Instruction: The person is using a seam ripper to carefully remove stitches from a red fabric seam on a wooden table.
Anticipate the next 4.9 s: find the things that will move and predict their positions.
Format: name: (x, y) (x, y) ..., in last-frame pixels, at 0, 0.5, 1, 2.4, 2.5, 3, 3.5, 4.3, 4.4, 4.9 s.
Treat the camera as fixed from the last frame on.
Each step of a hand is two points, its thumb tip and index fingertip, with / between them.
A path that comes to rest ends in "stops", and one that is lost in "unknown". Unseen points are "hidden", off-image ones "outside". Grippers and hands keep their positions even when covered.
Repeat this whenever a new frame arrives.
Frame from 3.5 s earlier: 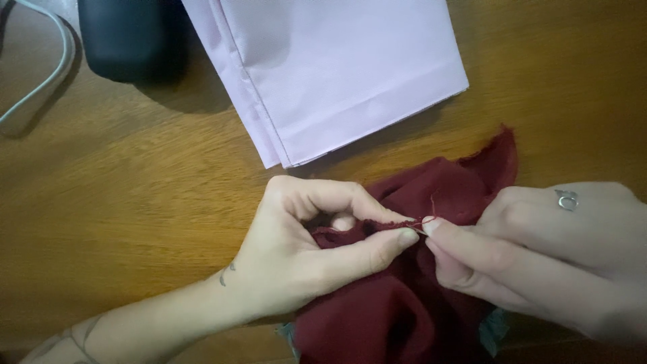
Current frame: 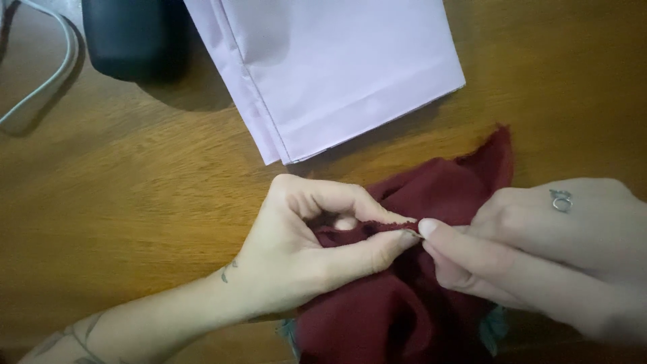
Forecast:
dark red fabric: (409, 265) (410, 267) (411, 265) (413, 262) (415, 262) (416, 262) (418, 263) (428, 276) (427, 276) (417, 269)
green-handled seam ripper: hidden hidden (422, 235) (433, 215) (434, 218) (471, 212) (434, 226) (583, 88) (555, 117) (433, 242)
left hand: (410, 238)/(410, 235) (410, 242)/(409, 237) (412, 239)/(409, 237) (413, 240)/(414, 233) (413, 239)/(412, 234) (413, 239)/(415, 229) (417, 241)/(417, 232) (424, 266)/(419, 262) (424, 261)/(424, 253) (413, 240)/(427, 231)

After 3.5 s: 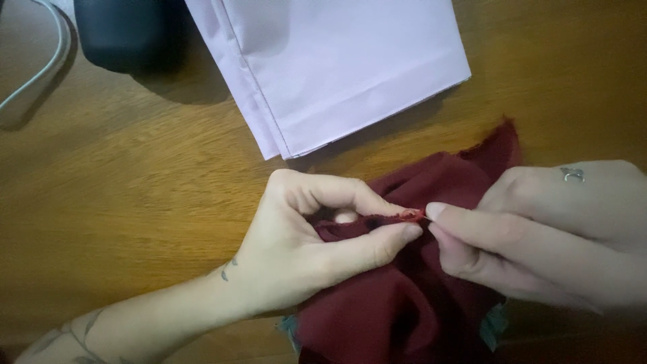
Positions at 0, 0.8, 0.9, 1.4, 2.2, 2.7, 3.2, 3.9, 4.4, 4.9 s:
dark red fabric: (414, 258) (424, 270) (424, 271) (413, 264) stops
green-handled seam ripper: (431, 220) (580, 82) (552, 111) (430, 238) (426, 226) stops
left hand: (414, 236)/(414, 227) (421, 260)/(416, 257) (421, 256)/(421, 247) (410, 234)/(424, 226) (414, 234)/(416, 234) (412, 233)/(414, 237) (412, 230)/(417, 230) (411, 234)/(420, 224) (411, 236)/(421, 226) (411, 234)/(419, 231)
right hand: (446, 224)/(430, 214) (575, 87)/(604, 122) (533, 120)/(551, 135) (437, 236)/(499, 238) (472, 246)/(436, 219) (443, 251)/(418, 220) (436, 239)/(415, 214) (440, 232)/(418, 217) (443, 237)/(423, 212) (442, 236)/(426, 216)

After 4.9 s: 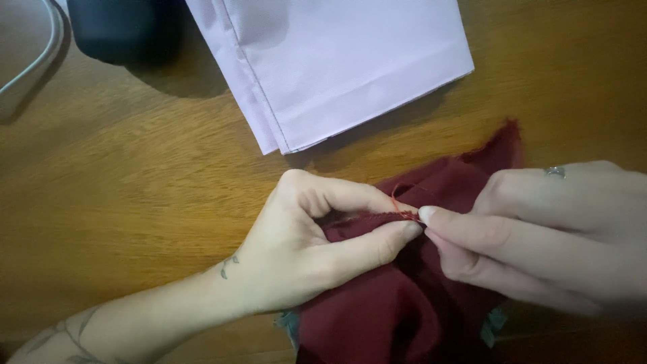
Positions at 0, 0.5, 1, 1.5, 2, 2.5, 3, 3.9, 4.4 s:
dark red fabric: (417, 259) (415, 260) (413, 262) (414, 264) (417, 269) (425, 269) (430, 267) (436, 274) (437, 279)
green-handled seam ripper: (424, 225) (419, 221) (412, 215) (412, 210) (411, 208) (502, 124) (507, 140) (517, 169) (553, 139)
left hand: (413, 233)/(422, 229) (413, 232)/(422, 224) (413, 233)/(421, 232) (415, 233)/(426, 232) (416, 236)/(429, 221) (420, 242)/(435, 223) (417, 232)/(429, 211) (423, 239)/(436, 220) (417, 227)/(423, 212)
right hand: (444, 235)/(429, 215) (440, 240)/(415, 212) (434, 234)/(408, 209) (439, 233)/(409, 205) (429, 231)/(411, 202) (466, 138)/(442, 124) (478, 190)/(473, 199) (452, 193)/(469, 218) (471, 156)/(477, 180)

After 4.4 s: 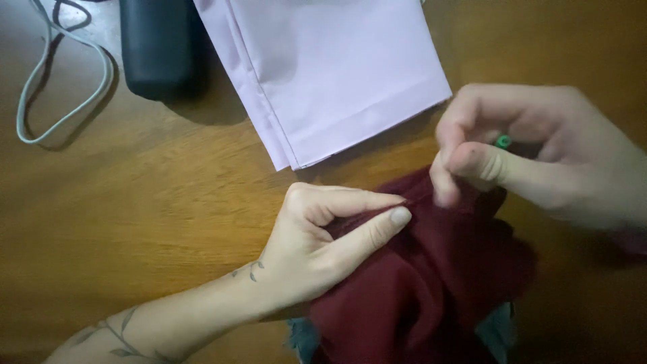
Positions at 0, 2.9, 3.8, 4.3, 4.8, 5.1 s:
dark red fabric: (423, 263) (401, 234) (402, 234) (399, 236) (404, 239) (410, 247)
green-handled seam ripper: (502, 143) hidden (427, 223) (413, 249) (424, 244) (428, 212)
left hand: (404, 220)/(410, 209) (371, 232)/(341, 274) (362, 226)/(325, 291) (360, 223)/(330, 286) (385, 221)/(406, 211) (410, 237)/(412, 219)

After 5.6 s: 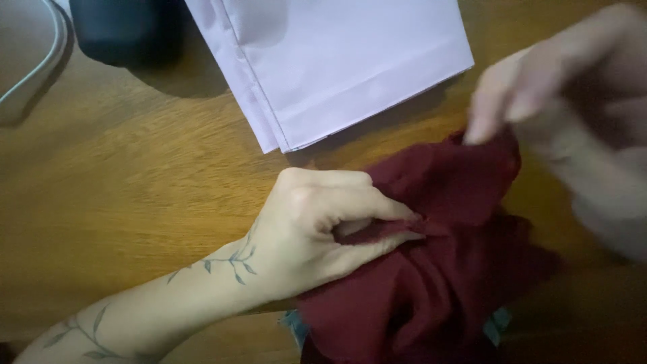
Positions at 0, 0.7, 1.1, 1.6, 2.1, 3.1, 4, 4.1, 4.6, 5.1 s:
green-handled seam ripper: hidden hidden (463, 227) (499, 165) (512, 198) (567, 192) (563, 170) (563, 168) (560, 157) (552, 176)
left hand: (414, 241)/(414, 221) (409, 226)/(415, 211) (410, 229)/(418, 198) (419, 252)/(424, 225) (418, 238)/(425, 214) (415, 236)/(423, 215) (415, 237)/(423, 213) (418, 236)/(423, 216) (416, 229)/(424, 214) (413, 219)/(411, 202)
right hand: (536, 136)/(533, 119) (438, 200)/(425, 188) (435, 206)/(425, 204) (454, 198)/(459, 205) (443, 222)/(439, 219) (475, 218)/(440, 186) (444, 199)/(446, 207) (446, 186)/(452, 204) (470, 147)/(479, 159) (433, 214)/(420, 182)

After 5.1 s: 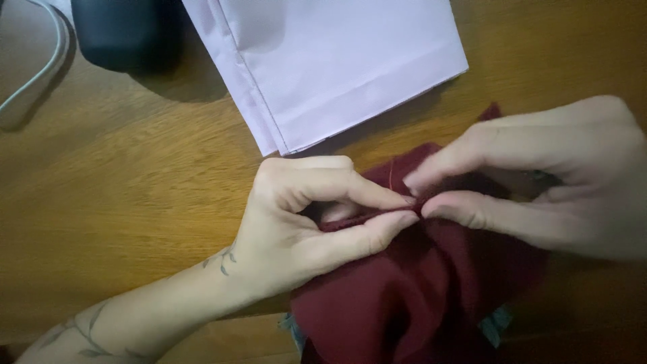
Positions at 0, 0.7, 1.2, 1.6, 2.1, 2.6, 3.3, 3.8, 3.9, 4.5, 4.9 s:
dark red fabric: (414, 255) (415, 258) (413, 254) (413, 249) (406, 246) (411, 247) (413, 230) (417, 229) (418, 229) (427, 232) (428, 232)
green-handled seam ripper: (540, 178) (529, 155) (519, 182) (539, 158) (540, 156) (492, 144) (424, 190) (423, 193) (424, 194) (422, 193) (436, 202)
left hand: (407, 221)/(405, 204) (411, 229)/(405, 222) (405, 223)/(409, 204) (397, 206)/(401, 190) (343, 156)/(332, 207) (389, 197)/(307, 214) (396, 201)/(307, 220) (400, 202)/(311, 221) (401, 205)/(309, 222) (408, 212)/(312, 231) (412, 214)/(313, 229)
right hand: (427, 216)/(413, 185) (459, 148)/(465, 150) (423, 227)/(413, 194) (439, 198)/(443, 194) (447, 182)/(451, 177) (472, 161)/(436, 161) (437, 205)/(420, 181) (435, 202)/(419, 185) (436, 202)/(420, 188) (434, 205)/(429, 185) (456, 209)/(443, 188)

